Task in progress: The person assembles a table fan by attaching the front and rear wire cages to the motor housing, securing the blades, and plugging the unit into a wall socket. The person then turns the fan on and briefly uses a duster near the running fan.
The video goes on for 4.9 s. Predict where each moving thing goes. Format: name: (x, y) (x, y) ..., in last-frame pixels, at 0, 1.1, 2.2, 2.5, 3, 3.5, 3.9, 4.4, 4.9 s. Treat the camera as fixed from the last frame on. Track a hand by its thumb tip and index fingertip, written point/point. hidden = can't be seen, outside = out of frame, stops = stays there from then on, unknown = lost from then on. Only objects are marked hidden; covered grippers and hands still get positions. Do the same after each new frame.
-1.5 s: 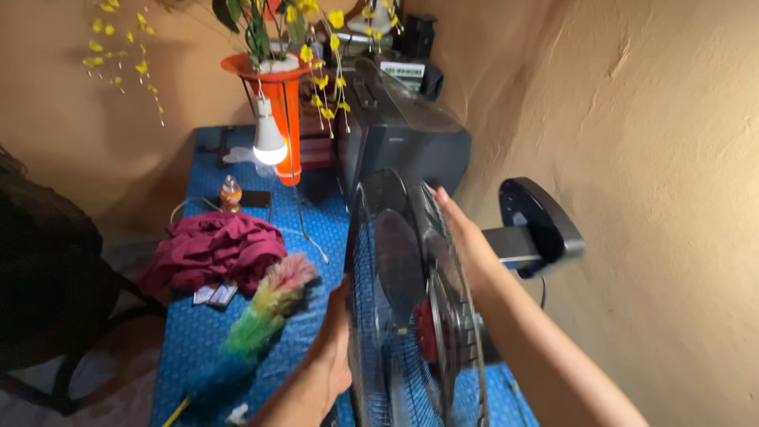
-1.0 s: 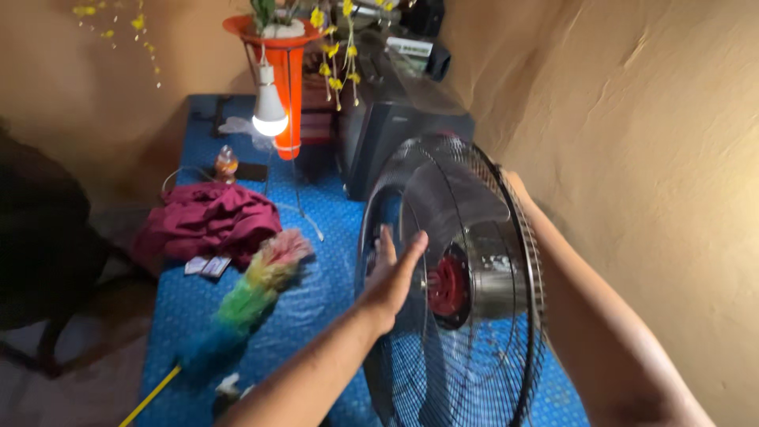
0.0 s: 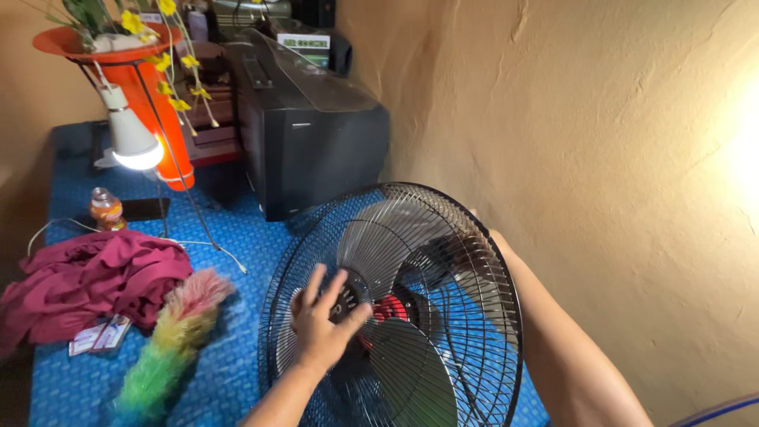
black electric fan with wire cage: (394, 311) (390, 273) (340, 246) (339, 242) (347, 256) (349, 260) (338, 255) (327, 263) (320, 261)
left hand: (370, 311)/(344, 273) (308, 330)/(336, 326) (291, 273)/(255, 225) (357, 228)/(306, 163) (369, 307)/(303, 214) (374, 368)/(348, 298) (351, 348)/(321, 285) (307, 354)/(308, 320) (311, 366)/(279, 290)
right hand: (521, 203)/(470, 206) (391, 144)/(393, 138) (296, 161)/(299, 96) (357, 148)/(363, 134) (392, 221)/(382, 195) (368, 261)/(381, 202) (353, 252)/(373, 199) (325, 244)/(359, 194) (317, 248)/(357, 192)

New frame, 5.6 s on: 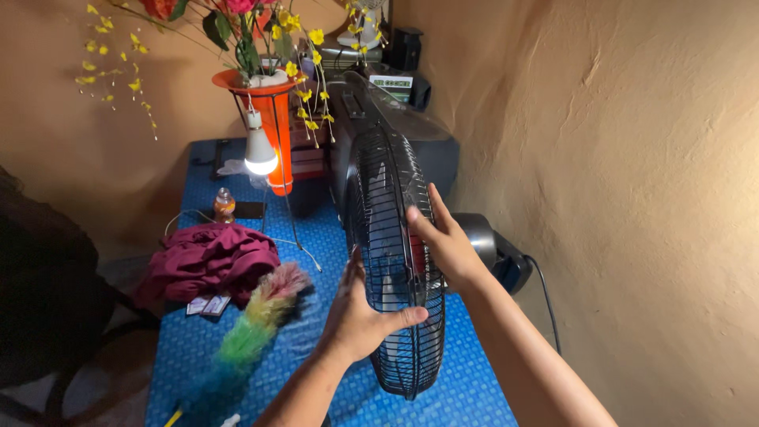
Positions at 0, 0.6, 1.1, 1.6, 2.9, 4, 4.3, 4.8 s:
left hand: (424, 315)/(380, 241) (397, 294)/(355, 207) (368, 284)/(363, 236) (367, 271)/(365, 252) (371, 244)/(354, 202) (373, 239)/(358, 207) (373, 233)/(357, 200) (373, 231)/(357, 199)
right hand: (409, 215)/(432, 188) (403, 247)/(424, 196) (379, 241)/(409, 190) (379, 243)/(410, 191) (436, 318)/(430, 321) (372, 369)/(366, 376) (372, 370)/(366, 376) (361, 384)/(376, 372)

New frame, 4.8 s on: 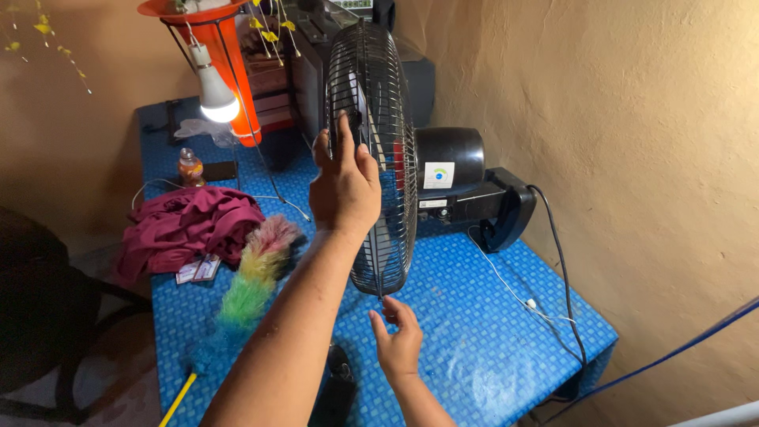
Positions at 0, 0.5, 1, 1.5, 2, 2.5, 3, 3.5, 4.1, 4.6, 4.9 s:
black electric fan with wire cage: (394, 166) (386, 177) (396, 186) (418, 200) (424, 201) (426, 188) (420, 178) (407, 201) (407, 193) (388, 205) (392, 208)
left hand: (363, 148)/(339, 114) (388, 200)/(353, 158) (361, 144)/(329, 97) (409, 118)/(378, 69) (413, 112)/(381, 80) (401, 78)/(396, 64) (405, 65)/(395, 78) (375, 63)/(372, 66) (387, 87)/(380, 55) (363, 120)/(363, 113) (394, 140)/(357, 127)
right hand: (373, 313)/(385, 300) (421, 172)/(429, 145) (408, 230)/(438, 153) (440, 259)/(458, 203) (447, 149)/(444, 104) (419, 117)/(415, 88) (418, 99)/(408, 77) (417, 96)/(425, 71) (411, 248)/(414, 215) (400, 249)/(397, 232) (394, 264)/(393, 231)

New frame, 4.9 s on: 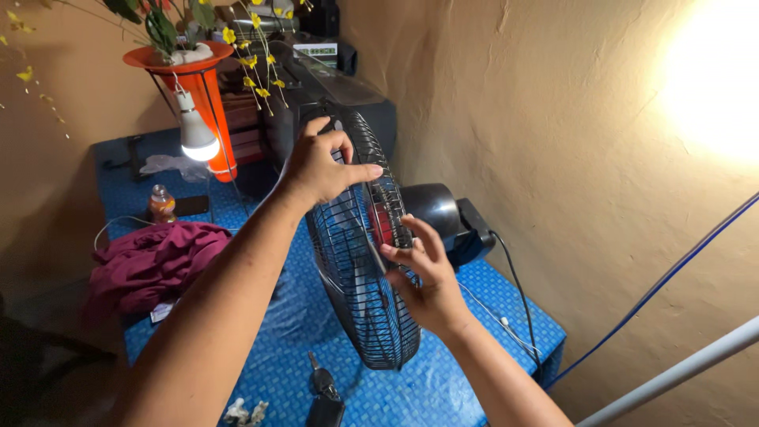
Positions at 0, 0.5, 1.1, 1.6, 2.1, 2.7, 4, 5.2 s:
left hand: (377, 174)/(346, 164) (378, 178)/(338, 161) (377, 172)/(354, 132) (390, 173)/(375, 152) (395, 171)/(376, 147) (364, 248)/(340, 196) (363, 253)/(335, 204) (369, 151)/(347, 113)
right hand: (384, 276)/(383, 248) (362, 316)/(367, 293) (357, 303)/(376, 280) (379, 280)/(384, 275) (395, 297)/(401, 273) (388, 251)/(396, 233) (369, 246)/(387, 236) (423, 205)/(431, 191)

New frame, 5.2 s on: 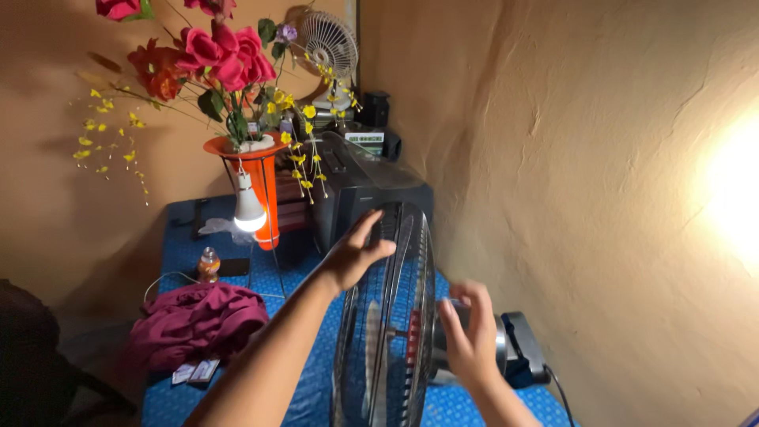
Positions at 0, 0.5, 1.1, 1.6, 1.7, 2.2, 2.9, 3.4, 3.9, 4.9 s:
black electric fan with wire cage: (406, 332) (408, 333) (409, 328) (409, 326) (407, 327) (406, 330) (419, 332) (422, 322) (427, 323) (415, 356)
left hand: (393, 246)/(377, 207) (402, 234)/(404, 213) (395, 213)/(402, 215) (400, 213)/(400, 222) (400, 213)/(398, 222) (395, 234)/(395, 225) (398, 267)/(395, 243) (400, 275)/(396, 250) (410, 266)/(408, 239) (467, 294)/(458, 276)
right hand: (442, 304)/(452, 289) (427, 226)/(422, 212) (411, 232)/(405, 213) (409, 235)/(404, 218) (408, 236)/(402, 220) (401, 240)/(396, 221) (405, 241)/(388, 222) (403, 252)/(394, 238) (425, 259)/(428, 238) (458, 296)/(469, 287)

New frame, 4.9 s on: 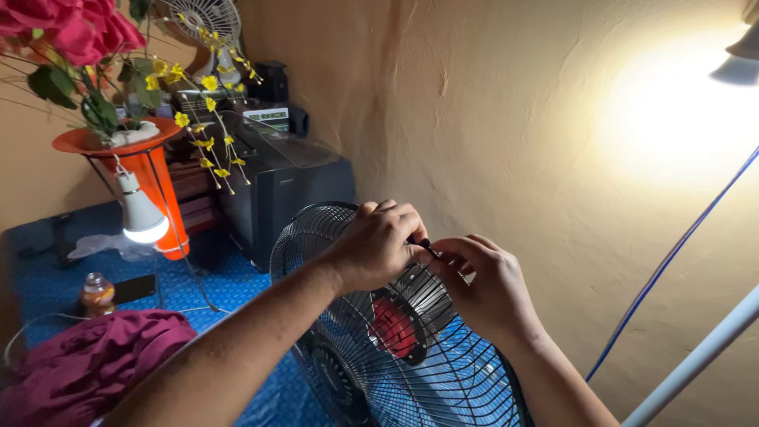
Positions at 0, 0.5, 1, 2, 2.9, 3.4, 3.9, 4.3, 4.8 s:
black electric fan with wire cage: (394, 329) (385, 323) (391, 312) (397, 317) (401, 318) (400, 333) (371, 325) (336, 322) (325, 296)
left hand: (430, 256)/(418, 241) (419, 287)/(414, 225) (420, 263)/(403, 223) (385, 227)/(388, 177) (371, 221)/(387, 189) (439, 264)/(407, 220) (338, 224)/(328, 210) (245, 229)/(262, 211) (242, 204)/(247, 182)
right hand: (426, 260)/(433, 249) (416, 252)/(424, 243) (414, 245)/(425, 244) (469, 110)/(469, 62) (416, 241)/(405, 203) (424, 207)/(412, 202) (455, 315)/(440, 312) (403, 319)/(416, 296) (379, 263)/(383, 257)

